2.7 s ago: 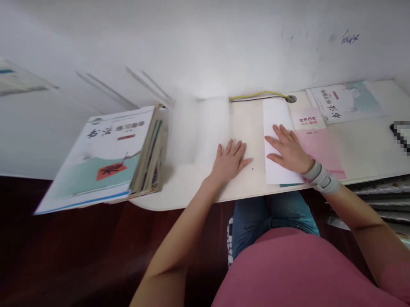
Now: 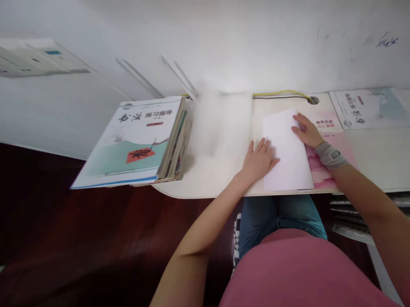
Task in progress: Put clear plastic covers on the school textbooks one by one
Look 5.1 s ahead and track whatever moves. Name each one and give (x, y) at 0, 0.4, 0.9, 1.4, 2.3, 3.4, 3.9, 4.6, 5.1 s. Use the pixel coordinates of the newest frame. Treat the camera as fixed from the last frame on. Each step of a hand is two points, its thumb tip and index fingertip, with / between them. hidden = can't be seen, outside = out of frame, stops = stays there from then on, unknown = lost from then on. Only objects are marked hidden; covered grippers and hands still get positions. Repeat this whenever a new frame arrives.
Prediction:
left hand: (278, 160)/(272, 152) (280, 162)/(275, 143) (276, 164)/(274, 146) (273, 161)/(272, 144) (271, 184)/(261, 183) (254, 121)/(258, 121) (253, 117)/(254, 117) (281, 170)/(277, 171) (278, 178)/(279, 174)
right hand: (290, 126)/(291, 115) (286, 135)/(286, 123) (286, 136)/(285, 125) (285, 138)/(282, 131) (285, 139)/(283, 134) (265, 145)/(263, 129) (258, 158)/(256, 139) (259, 149)/(254, 136) (297, 125)/(297, 114)

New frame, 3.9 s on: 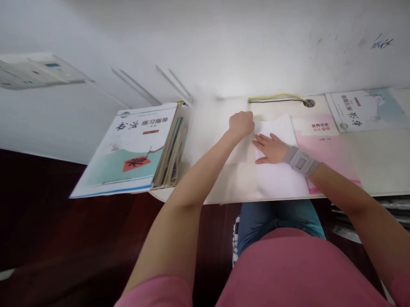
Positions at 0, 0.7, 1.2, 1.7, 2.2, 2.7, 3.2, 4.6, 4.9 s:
pink world history textbook: (301, 157) (298, 154) (297, 155) (297, 154) (294, 157) (295, 155) (292, 156) stops
left hand: (248, 122)/(250, 121) (276, 175)/(272, 176) (274, 183)/(275, 179) (287, 181)/(278, 161) (271, 177)/(263, 159) (299, 199)/(304, 185) (298, 205)/(295, 179) (279, 178)/(266, 160) (283, 177)/(274, 157)
right hand: (254, 162)/(252, 143) (256, 154)/(251, 140) (293, 128)/(293, 117) (290, 144)/(288, 125) (288, 153)/(284, 130) (292, 139)/(288, 126) (283, 152)/(281, 130) (285, 155)/(281, 137) (284, 156)/(281, 135)

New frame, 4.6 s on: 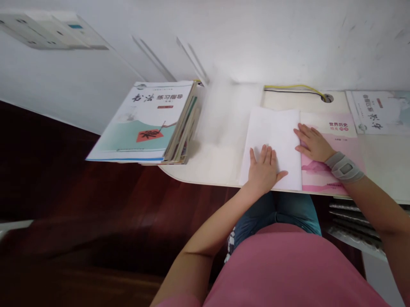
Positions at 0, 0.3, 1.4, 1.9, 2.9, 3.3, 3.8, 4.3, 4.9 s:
pink world history textbook: (300, 151) (300, 151) (299, 152) (298, 152) (321, 150) (316, 158) (314, 154) (311, 159) (298, 154)
clear plastic book cover: (300, 153) (300, 153) (299, 154) (298, 153) (320, 149) (314, 158) (314, 152) (310, 156) (298, 153)
left hand: (286, 171)/(275, 151) (290, 170)/(283, 149) (234, 155)/(229, 141) (240, 156)/(236, 144) (298, 150)/(291, 130) (286, 155)/(282, 146) (283, 114)/(281, 114) (276, 119)/(281, 110) (280, 121)/(282, 111)
right hand: (295, 148)/(292, 130) (293, 150)/(293, 128) (280, 156)/(281, 139) (270, 157)/(270, 141) (359, 160)/(359, 151) (356, 130)/(355, 126) (366, 125)/(366, 119) (349, 129)/(348, 119) (335, 125)/(335, 114)

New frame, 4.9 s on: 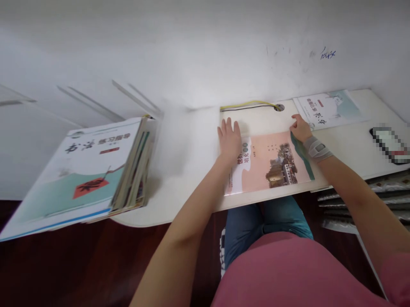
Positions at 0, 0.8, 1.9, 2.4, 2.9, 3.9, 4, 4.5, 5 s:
left hand: (240, 136)/(241, 126) (247, 148)/(239, 139) (234, 146)/(226, 141) (232, 139)/(222, 127) (230, 139)/(228, 131) (218, 135)/(216, 139) (216, 136)/(215, 141) (217, 137)/(215, 142) (213, 137)/(211, 142)
right hand: (293, 128)/(291, 118) (287, 139)/(289, 129) (282, 134)/(281, 132) (265, 135)/(261, 134) (276, 132)/(274, 127) (305, 119)/(302, 118) (308, 117)/(303, 116) (305, 117)/(299, 109) (324, 103)/(309, 103)

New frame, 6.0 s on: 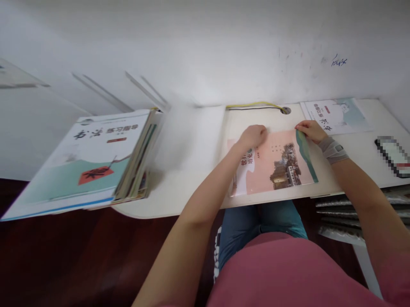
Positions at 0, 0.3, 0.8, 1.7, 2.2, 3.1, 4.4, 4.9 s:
pink world history textbook: (270, 162) (270, 163) (271, 164) (272, 164) (273, 163) hidden (336, 119) (336, 119)
clear plastic book cover: (270, 162) (270, 163) (271, 164) (272, 164) (273, 163) hidden (336, 119) (336, 119)
left hand: (262, 134)/(265, 135) (268, 133)/(268, 137) (251, 135)/(246, 136) (238, 130)/(236, 135) (236, 172)/(233, 169) unknown
right hand: (296, 128)/(296, 131) (287, 127)/(284, 127) (275, 133)/(281, 134) (285, 143)/(287, 132) (285, 142)/(287, 131) (336, 168)/(331, 166) (284, 166)/(282, 164) (264, 176)/(262, 168)

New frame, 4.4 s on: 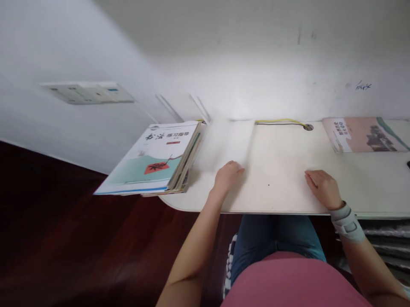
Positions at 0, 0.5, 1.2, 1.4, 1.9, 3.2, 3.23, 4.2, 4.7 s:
clear plastic book cover: (227, 145) (227, 146) (282, 123) (271, 124) (291, 165) (289, 170) stops
white and teal calligraphy textbook: (154, 156) (154, 156) (154, 156) (154, 156) (154, 156) (146, 158) (146, 158) (141, 124) (227, 123)
left hand: (241, 169)/(238, 171) (240, 172)/(240, 176) (274, 171)/(276, 157) (229, 173)/(229, 159) (240, 186)/(239, 179) unknown
right hand: (307, 176)/(304, 175) (286, 185)/(285, 177) (284, 172)/(293, 153) (338, 164)/(335, 150) (338, 191)/(330, 183) (338, 189)/(340, 179) (337, 189)/(340, 179) (335, 189)/(335, 182) (332, 188)/(331, 182)

